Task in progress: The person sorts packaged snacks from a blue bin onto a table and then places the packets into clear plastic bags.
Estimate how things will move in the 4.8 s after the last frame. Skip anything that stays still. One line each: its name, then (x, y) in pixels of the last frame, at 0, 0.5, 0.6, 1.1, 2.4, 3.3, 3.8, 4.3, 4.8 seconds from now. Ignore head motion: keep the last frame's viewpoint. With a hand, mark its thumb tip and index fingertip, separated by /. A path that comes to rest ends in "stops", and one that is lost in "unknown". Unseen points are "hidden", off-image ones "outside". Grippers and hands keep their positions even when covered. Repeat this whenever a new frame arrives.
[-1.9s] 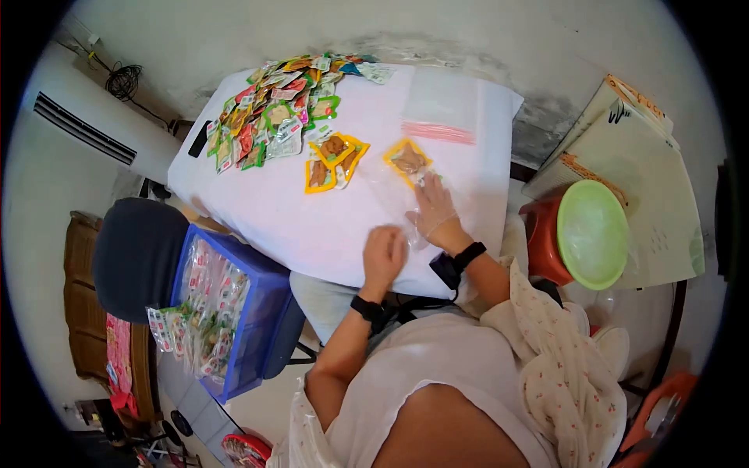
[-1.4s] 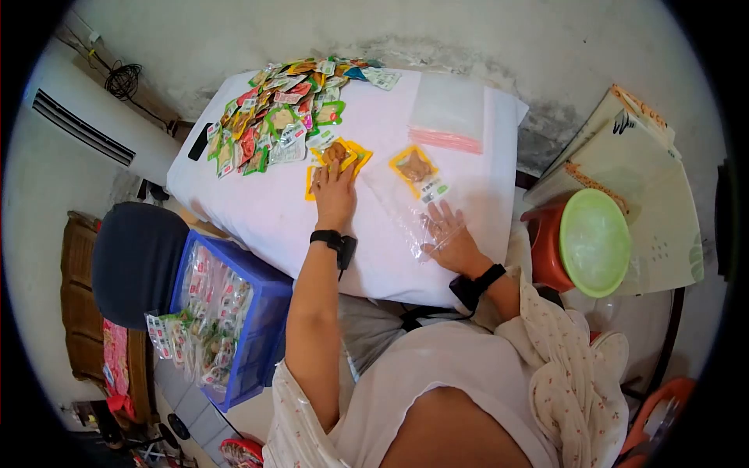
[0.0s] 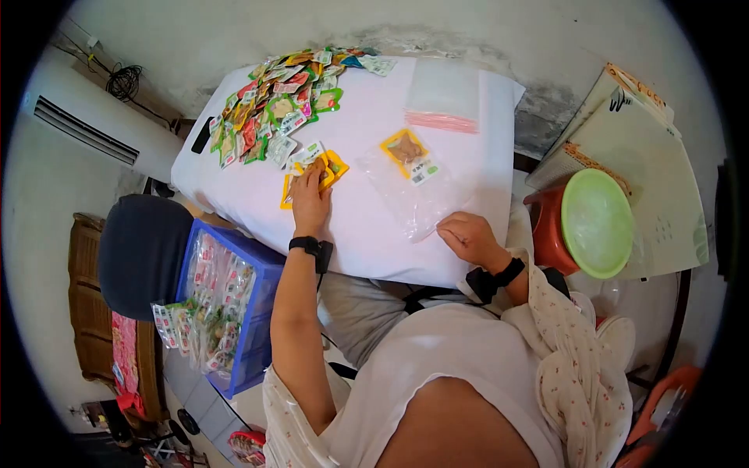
yellow snack packet: (310, 161) (391, 206) (431, 226) (477, 245) (393, 182) (382, 171) stops
yellow snack packet: (334, 168) (334, 168) (334, 168) (334, 168) (334, 168) (334, 168) (332, 167) (343, 182) (469, 205)
left hand: (329, 188)/(321, 166) (367, 203)/(370, 194) (403, 215)/(405, 206) (424, 233)/(417, 222) (414, 232)/(412, 223) (399, 225)/(396, 216) (332, 175)/(327, 165) (322, 177)/(325, 172) (430, 212)/(420, 192)
right hand: (442, 231)/(444, 230) (445, 217)/(446, 187) (451, 231)/(445, 208) (489, 243)/(482, 237) (438, 181)/(413, 191) (439, 181)/(411, 189) (464, 210)/(437, 219) (453, 219)/(429, 225) (479, 218)/(472, 207)

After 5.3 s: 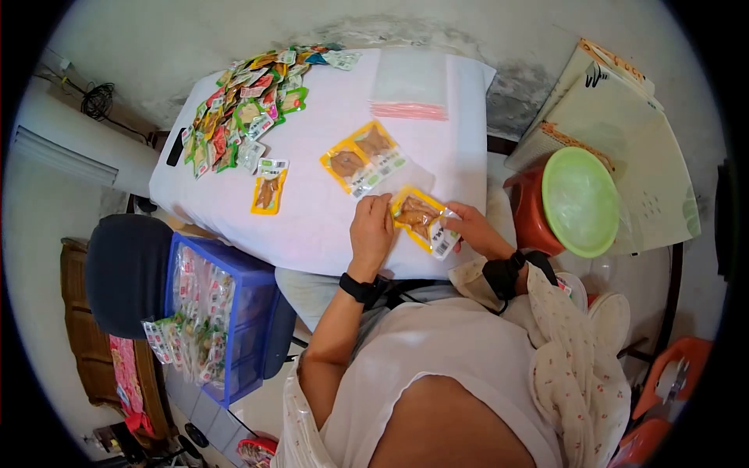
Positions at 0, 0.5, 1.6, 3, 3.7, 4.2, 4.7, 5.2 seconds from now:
yellow snack packet: (426, 221) (395, 176) (375, 146) stops
yellow snack packet: (269, 187) (269, 187) (269, 187) (344, 209) (435, 217) (386, 178) (379, 179) (355, 170)
left hand: (387, 206)/(390, 193) (394, 208)/(397, 194) (393, 199)/(394, 187) (318, 214)/(322, 209) (388, 218)/(384, 208) (389, 213)/(387, 207) (392, 217)/(390, 212) (393, 217)/(391, 211)
right hand: (441, 220)/(433, 213) (416, 193)/(409, 187) (402, 171)/(394, 159) (411, 206)/(410, 163) (453, 225)/(447, 221) (400, 187)/(390, 182) (400, 185)/(395, 187) (376, 175)/(377, 179)

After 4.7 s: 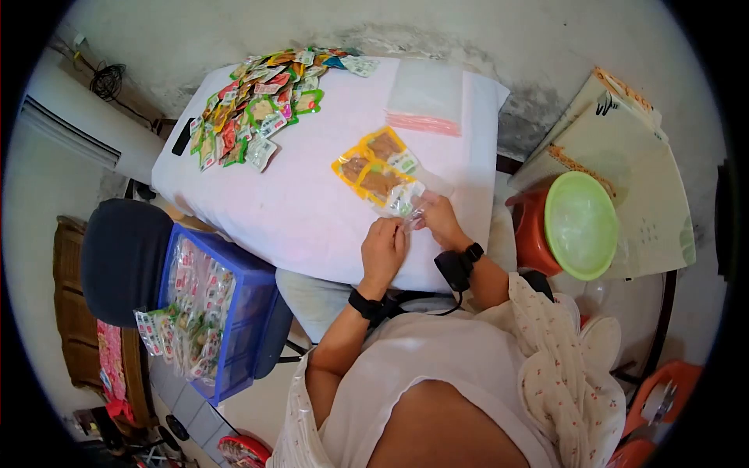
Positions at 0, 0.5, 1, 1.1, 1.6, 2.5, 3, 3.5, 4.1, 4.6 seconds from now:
clear zip bag: (391, 180) (390, 178) (390, 178) (391, 179) (392, 182) (403, 204) (411, 203) (396, 223) (386, 227) (386, 229)
yellow snack packet: (390, 151) (390, 151) (390, 151) (390, 151) (390, 151) (415, 185) (429, 211) hidden hidden hidden
yellow snack packet: (390, 188) (367, 177) (366, 174) (366, 174) (366, 174) (378, 198) (394, 219) (372, 209) stops
left hand: (401, 227)/(400, 222) (402, 228)/(402, 222) (398, 226)/(397, 222) (397, 226)/(396, 222) (401, 243)/(399, 225) (350, 222)/(352, 220) (346, 209)/(352, 206) (361, 213)/(364, 208) (364, 215)/(366, 212) (364, 217)/(365, 214)
right hand: (410, 196)/(405, 198) (388, 185)/(388, 188) (391, 189)/(387, 190) (402, 202)/(398, 198) (450, 203)/(440, 192) (460, 188)/(460, 187) (464, 173)/(467, 162) (382, 213)/(385, 209) (380, 218)/(384, 213) (380, 220)/(386, 215)

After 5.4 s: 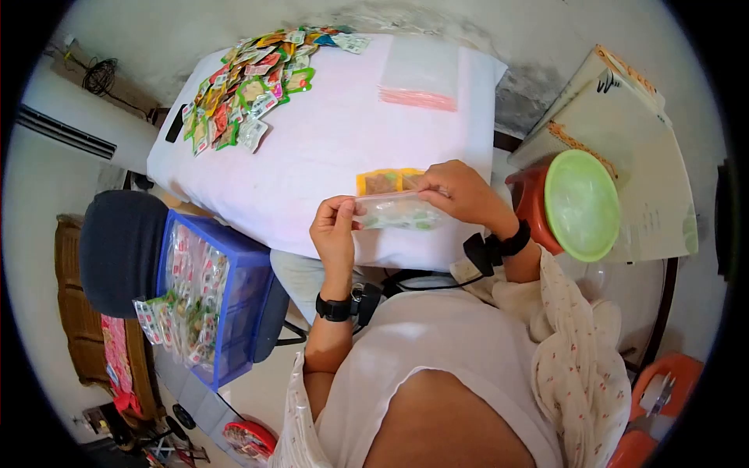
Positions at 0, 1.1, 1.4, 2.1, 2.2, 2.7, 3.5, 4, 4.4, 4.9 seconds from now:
clear zip bag: (398, 202) (399, 205) (404, 200) (401, 205) (400, 203) (398, 207) (401, 212) (407, 207) (401, 195) (340, 246)
yellow snack packet: (417, 191) (419, 194) (420, 190) (420, 191) (420, 190) (421, 197) (423, 196) (420, 197) (415, 182) (351, 249)
yellow snack packet: (377, 193) (382, 194) (384, 177) (382, 187) (382, 190) (383, 199) (387, 203) (382, 202) (374, 191) (323, 259)
left hand: (349, 197)/(352, 196) (375, 200)/(368, 187) (414, 201)/(410, 190) (411, 212)/(408, 208) (412, 218)/(408, 215) (400, 243)/(398, 241) (370, 255)/(370, 250) (387, 249)/(388, 228) (393, 224)/(396, 201) (290, 267)/(281, 245)
right hand: (422, 195)/(424, 190) (438, 194)/(438, 190) (440, 193)/(440, 189) (434, 208)/(433, 203) (431, 214)/(430, 210) (441, 239)/(440, 235) (455, 236)/(453, 234) (443, 201)/(440, 206) (427, 193)/(421, 171) (316, 242)/(295, 236)

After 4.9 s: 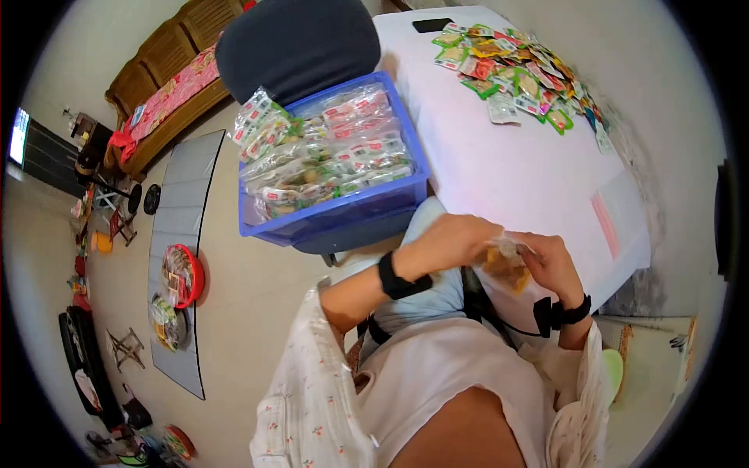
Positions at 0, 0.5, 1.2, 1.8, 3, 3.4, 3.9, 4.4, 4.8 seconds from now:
clear zip bag: (506, 262) (380, 96) (261, 168) (286, 151) stops
yellow snack packet: (515, 274) (388, 109) hidden hidden hidden hidden hidden hidden hidden
yellow snack packet: (493, 259) (349, 88) hidden hidden hidden hidden hidden hidden hidden
yellow snack packet: hidden hidden hidden hidden (584, 72) (584, 72) (584, 73) (610, 140) (620, 141)
left hand: (480, 241)/(495, 221) (291, 154)/(288, 146) (293, 172)/(288, 154) (270, 163)/(264, 138) (547, 164)/(547, 154) stops
right hand: (522, 251)/(514, 229) (394, 79)/(389, 70) (271, 141)/(260, 143) (329, 150)/(324, 136) (585, 197)/(582, 191) (578, 113)/(583, 106) (574, 100)/(574, 91) (597, 137)/(592, 132) (565, 94)/(561, 92)

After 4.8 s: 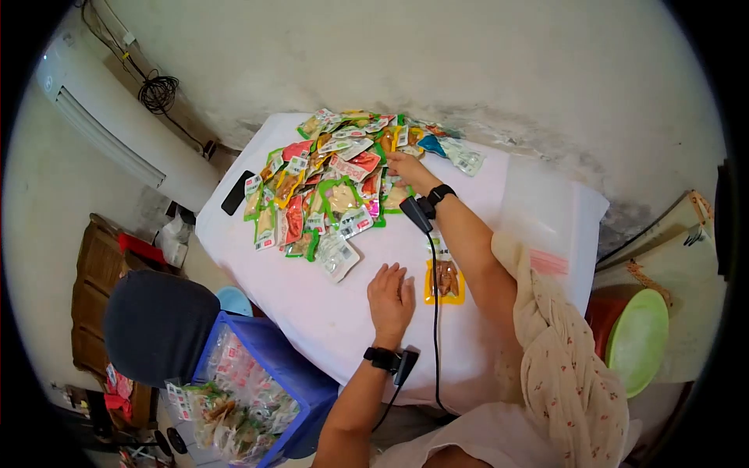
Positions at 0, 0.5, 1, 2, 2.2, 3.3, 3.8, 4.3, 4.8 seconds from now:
yellow snack packet: (444, 271) (444, 271) (444, 271) (444, 271) (444, 271) (452, 253) (444, 241) stops
yellow snack packet: (391, 140) (440, 201) (454, 301) (454, 301) (454, 301) (442, 301) (441, 284) stops
yellow snack packet: hidden hidden hidden (426, 273) (426, 273) (416, 276) (415, 288) stops
yellow snack packet: hidden hidden hidden (406, 144) (407, 143) (418, 249) (410, 249) stops
clear zip bag: (537, 214) (537, 214) (537, 214) (537, 214) (537, 214) (537, 214) (533, 212) (544, 218) (493, 292)
left hand: (407, 280)/(403, 269) (407, 279)/(402, 269) (407, 279)/(403, 269) (406, 280)/(401, 268) (405, 280)/(400, 266) (446, 314)/(428, 274) (462, 331)/(451, 304) (453, 337)/(451, 324) (488, 333)/(489, 332)
right hand: (384, 159)/(383, 154) (447, 184)/(444, 188) (415, 154)/(415, 147) (447, 196)/(446, 193) (429, 169)/(425, 161) (460, 293)/(455, 262) (553, 249)/(553, 245) (566, 248)/(562, 248) (513, 340)/(512, 339)

